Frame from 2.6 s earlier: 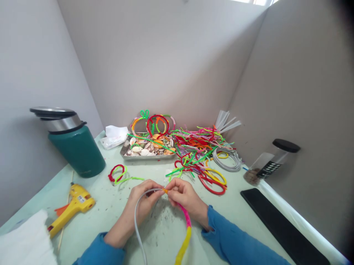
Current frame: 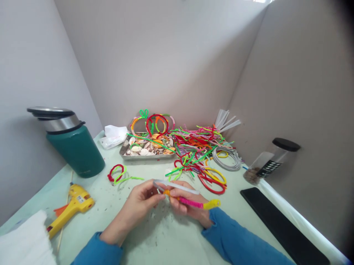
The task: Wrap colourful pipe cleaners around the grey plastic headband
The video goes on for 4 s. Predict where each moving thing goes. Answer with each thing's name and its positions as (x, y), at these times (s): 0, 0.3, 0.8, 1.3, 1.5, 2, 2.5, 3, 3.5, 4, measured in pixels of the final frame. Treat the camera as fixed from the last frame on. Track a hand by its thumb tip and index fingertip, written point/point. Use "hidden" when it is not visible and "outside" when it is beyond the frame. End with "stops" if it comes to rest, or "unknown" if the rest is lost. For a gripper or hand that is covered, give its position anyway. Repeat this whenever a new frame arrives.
grey headband partly wrapped in yellow, pink and orange: (167, 193) (167, 195) (164, 191) (165, 191) (165, 190) (162, 188) (163, 189) (163, 186) (164, 190) (166, 191)
lime green pipe cleaner: (176, 173) (176, 173) (176, 173) (176, 173) (176, 173) (176, 173) (176, 173) (176, 173) (175, 176) (164, 180)
left hand: (166, 195)/(166, 191) (166, 196)/(165, 195) (165, 192)/(164, 191) (164, 191)/(162, 193) (161, 188)/(162, 186) (161, 187)/(156, 194) (162, 189)/(159, 196) (160, 184)/(158, 192) (159, 187)/(161, 193) (162, 186)/(163, 193)
right hand: (170, 194)/(168, 192) (170, 197)/(167, 195) (167, 193)/(167, 191) (167, 193)/(166, 191) (169, 192)/(168, 190) (167, 186)/(166, 190) (164, 192)/(164, 191) (169, 183)/(166, 188) (181, 180)/(177, 180) (168, 194)/(162, 194)

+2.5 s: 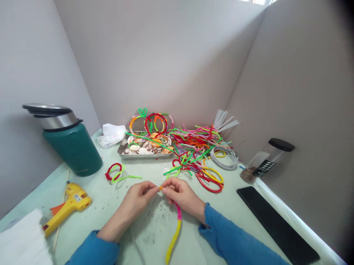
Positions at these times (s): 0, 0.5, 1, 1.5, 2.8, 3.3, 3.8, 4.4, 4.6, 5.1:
grey headband partly wrapped in yellow, pink and orange: (161, 188) (161, 185) (162, 189) (165, 190) (166, 200) stops
lime green pipe cleaner: (123, 176) (123, 176) (123, 176) (123, 176) (134, 175) (138, 177) (157, 161) (159, 162) (160, 169) (150, 170)
lime green pipe cleaner: (175, 172) (175, 172) (174, 175) (163, 179) (143, 160) stops
red pipe cleaner loop: (113, 172) (113, 172) (113, 172) (113, 172) (120, 172) (130, 169) (123, 166) (143, 168) stops
left hand: (160, 187)/(158, 195) (159, 183)/(157, 191) (158, 186)/(159, 192) (161, 185)/(162, 192) (128, 177)/(127, 177) (134, 177)/(137, 180) (119, 163)/(125, 172) (124, 168)/(115, 161) (136, 171)/(135, 162) (120, 164)/(127, 161)
right hand: (163, 190)/(162, 189) (167, 182)/(164, 187) (179, 179)/(175, 179) (166, 192)/(161, 193) (172, 176)/(166, 174) (136, 178)/(137, 174) (167, 156)/(169, 158) (170, 158)/(170, 161) (161, 164)/(161, 167) (158, 172)/(156, 174)

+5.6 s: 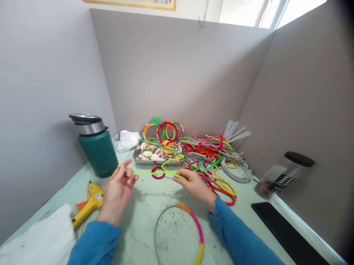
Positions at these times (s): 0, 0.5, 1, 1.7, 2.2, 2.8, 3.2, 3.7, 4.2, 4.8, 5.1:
lime green pipe cleaner: (152, 174) (145, 236) (157, 235) (152, 239) (149, 239) (140, 243) (146, 241) (147, 242) (135, 244) (138, 243) (131, 243)
left hand: (127, 165)/(131, 161) (151, 176)/(158, 184) (163, 188)/(162, 198) (164, 185)/(164, 194) (165, 185)/(165, 192) (164, 190)/(164, 197) (167, 187)/(164, 194) (163, 184)/(163, 190) (166, 188)/(163, 194) (166, 187)/(164, 193) (169, 188)/(169, 195)
right hand: (175, 177)/(175, 182) (169, 185)/(163, 186) (166, 188)/(160, 189) (167, 187)/(167, 191) (169, 183)/(169, 186) (168, 188)/(166, 190) (168, 187)/(171, 189) (169, 183)/(168, 183) (169, 187)/(167, 189) (173, 177)/(172, 185) (166, 184)/(165, 188)

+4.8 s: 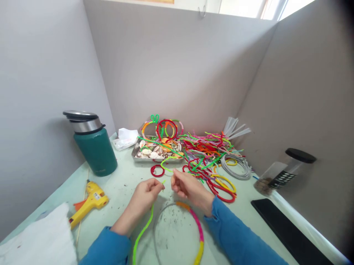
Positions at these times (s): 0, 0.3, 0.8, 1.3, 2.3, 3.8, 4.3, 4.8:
grey headband partly wrapped in yellow, pink and orange: (179, 204) (179, 204) (179, 204) (179, 204) (179, 204) (168, 182) stops
lime green pipe cleaner: (137, 242) (130, 242) (170, 177) (189, 166) (136, 177) (128, 181) stops
left hand: (165, 185)/(163, 192) (168, 187)/(168, 194) (164, 185)/(167, 192) (162, 182)/(163, 191) (161, 185)/(166, 174) (168, 185)/(167, 190) (167, 184)/(164, 185) (166, 185)/(165, 187)
right hand: (172, 175)/(172, 184) (165, 182)/(164, 186) (199, 155)/(197, 158) (216, 149)/(215, 152) (170, 172)/(168, 177) (168, 183)/(171, 184) (167, 185)/(170, 186) (166, 181)/(170, 187)

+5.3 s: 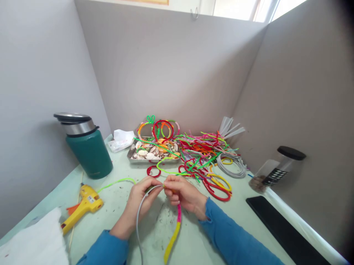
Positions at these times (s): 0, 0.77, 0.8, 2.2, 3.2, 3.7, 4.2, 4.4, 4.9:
grey headband partly wrapped in yellow, pink and orange: (164, 185) (164, 190) (164, 190) (169, 197) (168, 194) (164, 195) stops
lime green pipe cleaner: (125, 180) (124, 175) (124, 175) (161, 175) (156, 168) (190, 175) (169, 229) (169, 229) (151, 230)
left hand: (162, 187)/(163, 190) (161, 190)/(165, 191) (161, 190)/(165, 191) (165, 194)/(166, 198) (163, 195)/(164, 200) (159, 192)/(160, 197) (163, 191)/(163, 194) (163, 190)/(163, 194) (163, 192)/(160, 195)
right hand: (165, 185)/(169, 186) (166, 189)/(171, 189) (166, 189)/(171, 189) (167, 195)/(171, 192) (162, 188)/(164, 188) (160, 199)/(160, 199) (164, 197)/(161, 194) (165, 192)/(164, 190) (165, 192)/(163, 193)

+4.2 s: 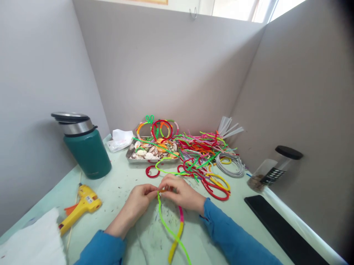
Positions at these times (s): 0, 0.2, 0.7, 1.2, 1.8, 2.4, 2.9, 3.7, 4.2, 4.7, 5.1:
lime green pipe cleaner: (168, 228) (168, 228) (149, 229) (152, 230) (144, 211) (142, 174) (142, 173) (146, 172) (144, 160) (139, 163) (152, 152)
left hand: (161, 191)/(162, 194) (161, 190)/(162, 193) (161, 192)/(158, 195) (160, 190)/(155, 200) (160, 184)/(159, 178) (162, 186)/(159, 198) (162, 188)/(160, 196) (161, 192)/(162, 194) (159, 191)/(160, 197) stops
right hand: (163, 197)/(159, 194) (163, 192)/(162, 190) (163, 192)/(161, 192) (162, 190)/(163, 191) (164, 189)/(164, 192) (164, 191)/(163, 193) (163, 191)/(162, 192) (162, 185)/(163, 189) (159, 194)/(159, 194) (164, 190)/(158, 187) (163, 191)/(162, 193)

